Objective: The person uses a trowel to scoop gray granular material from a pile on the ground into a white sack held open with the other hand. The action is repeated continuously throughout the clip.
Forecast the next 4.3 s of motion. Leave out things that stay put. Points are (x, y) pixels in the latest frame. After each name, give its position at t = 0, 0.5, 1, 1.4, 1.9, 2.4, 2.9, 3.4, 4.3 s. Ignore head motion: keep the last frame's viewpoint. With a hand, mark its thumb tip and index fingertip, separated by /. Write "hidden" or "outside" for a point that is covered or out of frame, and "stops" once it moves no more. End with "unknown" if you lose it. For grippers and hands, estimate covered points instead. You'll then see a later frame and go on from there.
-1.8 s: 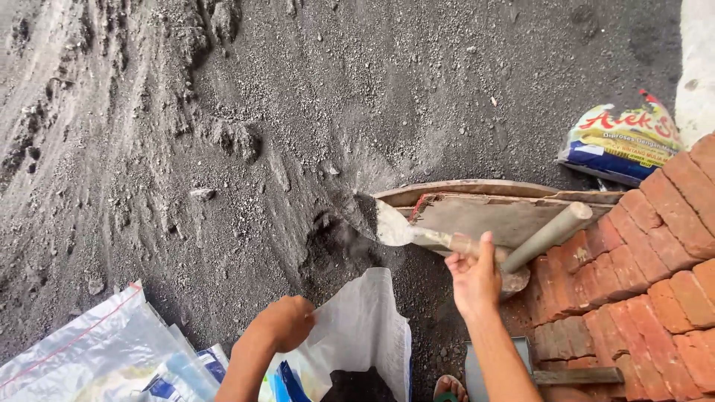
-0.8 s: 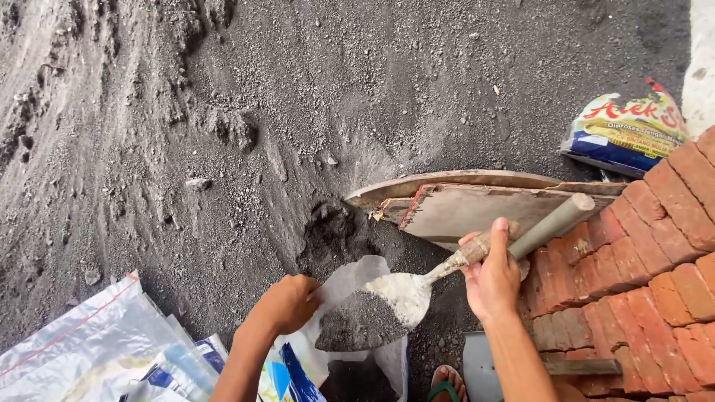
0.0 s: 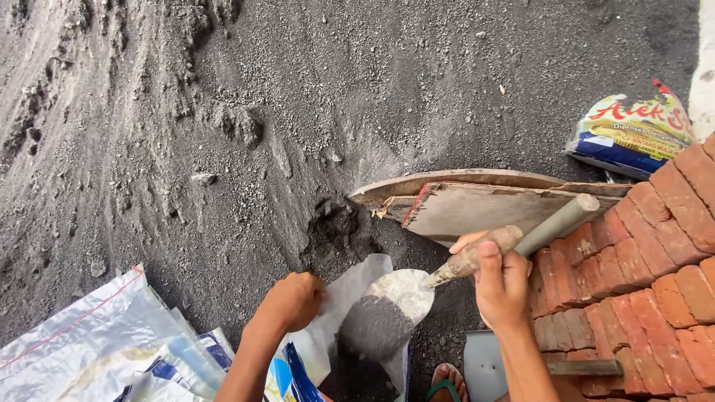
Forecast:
metal trowel with wooden handle: (418, 290) (429, 278) (397, 223) (357, 253) (353, 264) (399, 222) (421, 246) (414, 277) (412, 282)
white woven sack with blue print: (335, 348) (343, 345) (359, 338) (358, 322) (358, 325) (345, 336) (340, 345) (344, 349) (337, 351)
left hand: (307, 303)/(309, 312) (287, 307)/(314, 315) (343, 342)/(341, 321) (326, 313)/(320, 316) (318, 319)/(316, 330) (308, 306)/(303, 321) (282, 310)/(293, 324) (304, 296)/(301, 315) (298, 304)/(313, 313)
right hand: (487, 244)/(453, 254) (519, 239)/(490, 244) (437, 227)/(423, 228) (383, 246)/(377, 247) (390, 256)/(387, 267) (454, 216)/(432, 221) (501, 206)/(485, 225) (491, 217)/(469, 238) (481, 238)/(454, 243)

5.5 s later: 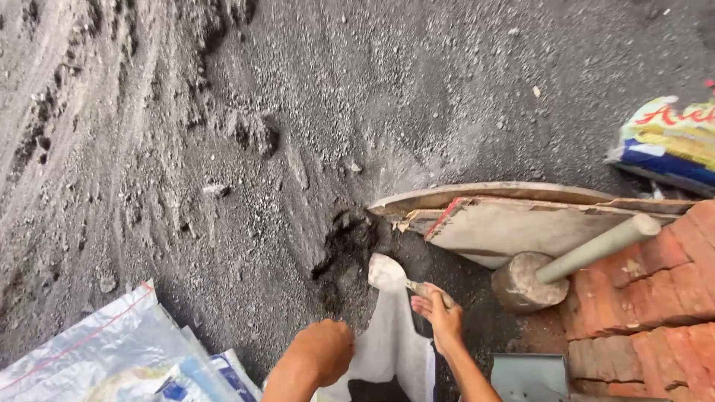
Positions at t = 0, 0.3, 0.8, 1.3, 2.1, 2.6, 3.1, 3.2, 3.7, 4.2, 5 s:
metal trowel with wooden handle: (401, 280) (386, 276) (409, 263) (451, 260) (464, 323) (456, 321) (446, 318) (445, 316) (445, 313) (438, 328) (449, 247)
white woven sack with blue print: (382, 357) (383, 356) (375, 367) (371, 366) (365, 388) (357, 393) (365, 379) (366, 382) (363, 392) (361, 388) (365, 378)
left hand: (350, 348)/(341, 349) (344, 350)/(338, 355) (328, 348)/(325, 360) (311, 344)/(315, 355) (328, 335)/(336, 347) (334, 340)/(322, 354) (347, 321)/(352, 330) (361, 316)/(352, 328) (330, 340)/(333, 352) (339, 345)/(337, 337) (340, 363)/(325, 352)
right hand: (432, 290)/(422, 283) (416, 294)/(410, 286) (464, 274)/(446, 271) (571, 228)/(544, 252) (550, 244)/(508, 271) (542, 243)/(502, 270) (523, 238)/(485, 265) (522, 240)/(485, 262) (524, 243)/(485, 263) (512, 264)/(471, 273) (546, 247)/(512, 257)

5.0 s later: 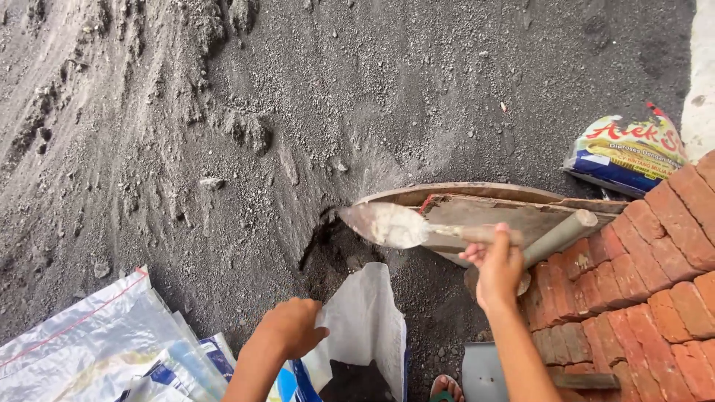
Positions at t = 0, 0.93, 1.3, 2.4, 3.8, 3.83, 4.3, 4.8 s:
metal trowel with wooden handle: (422, 229) (374, 270) (376, 267) (424, 274) (435, 282) (434, 282) (428, 281) (408, 293)
white woven sack with blue print: (349, 344) (372, 328) (357, 330) (349, 346) (346, 352) stops
left hand: (326, 331)/(312, 323) (363, 312)/(368, 313) (335, 327)/(325, 318) (298, 304)/(309, 319) (322, 304)/(333, 320) (322, 304)/(333, 319) (347, 305)/(330, 303) (327, 308)/(331, 310)
right hand: (500, 227)/(473, 236) (406, 282)/(397, 285) (420, 278)/(407, 282) (505, 210)/(479, 228) (505, 213)/(477, 231) (506, 213)/(478, 231) (497, 215)/(467, 234) (455, 253)/(433, 262)

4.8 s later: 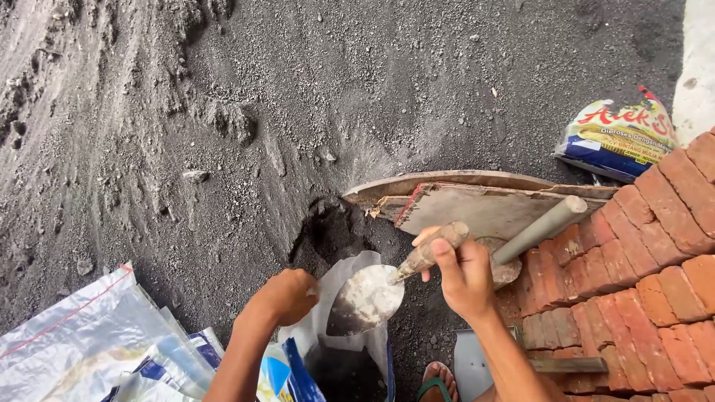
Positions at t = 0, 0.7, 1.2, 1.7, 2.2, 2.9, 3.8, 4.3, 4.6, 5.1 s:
metal trowel with wooden handle: (391, 284) (412, 224) (365, 253) (362, 254) (375, 234) (421, 258) (404, 277) (400, 290) (444, 225) (400, 257)
white woven sack with blue print: (333, 346) (349, 337) (347, 313) (358, 315) (347, 324) (333, 336) (330, 342) (333, 349) (343, 331) (356, 322)
left hand: (313, 300)/(318, 301) (317, 335)/(311, 340) (327, 295)/(323, 279) (339, 296)/(357, 297) (310, 314)/(315, 319) (280, 306)/(296, 319) (299, 299)/(315, 305) (305, 301)/(297, 307) (329, 300)/(324, 294) (345, 304)/(338, 300)
right hand: (439, 241)/(417, 251) (467, 217)/(451, 233) (396, 259)/(387, 255) (389, 254)/(380, 255) (424, 238)/(404, 237) (505, 196)/(466, 220) (468, 216)/(437, 238) (457, 262)/(440, 270) (548, 203)/(506, 212) (417, 264)/(414, 259)

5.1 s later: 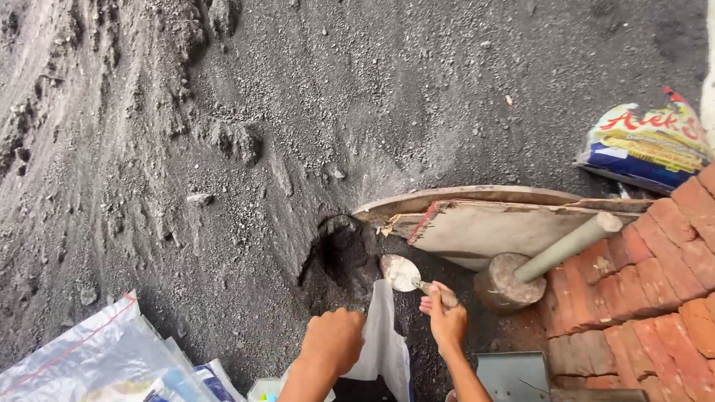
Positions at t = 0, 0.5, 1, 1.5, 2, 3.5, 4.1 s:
metal trowel with wooden handle: (416, 281) (405, 281) (416, 248) (433, 275) (445, 303) (440, 304) (434, 258)
white woven sack with blue print: (371, 357) (359, 355) (350, 369) (347, 373) (344, 383) (345, 387) (362, 377)
left hand: (359, 338)/(352, 333) (329, 332)/(323, 340) (311, 343)/(305, 354) (313, 342)/(312, 361) (326, 329)/(317, 346) (329, 322)/(312, 303) (337, 344)/(343, 340)
right hand: (435, 289)/(431, 283) (435, 295)/(429, 289) (498, 243)/(470, 246) (533, 231)/(499, 248) (537, 231)/(499, 255) (541, 269)/(506, 265) (473, 252)/(465, 268)

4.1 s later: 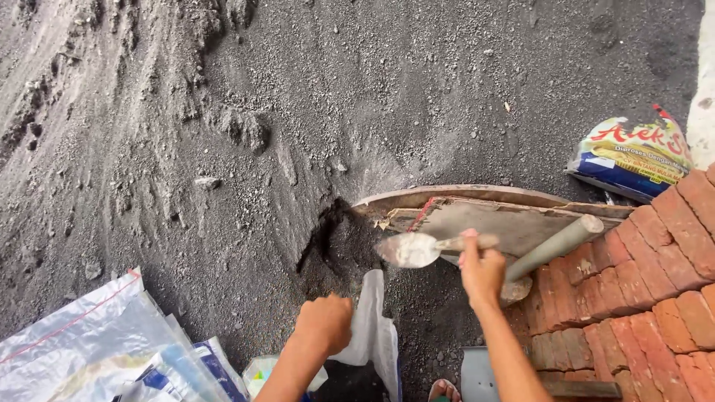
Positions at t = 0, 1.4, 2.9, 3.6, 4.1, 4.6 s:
metal trowel with wooden handle: (430, 247) (411, 233) (411, 312) (472, 259) (461, 249) (412, 241)
white woven sack with blue print: (357, 353) (351, 343) (346, 361) (345, 353) (377, 359) (356, 330)
left hand: (335, 321)/(341, 318) (343, 317)/(327, 310) (353, 308)/(352, 307) (331, 308)/(324, 319) (328, 311)/(309, 322) (333, 303)/(323, 297)
right hand: (467, 242)/(458, 257) (499, 218)/(468, 221) (447, 261)/(425, 276) (592, 247)/(546, 246) (541, 231)/(515, 246) (451, 237)/(438, 256)

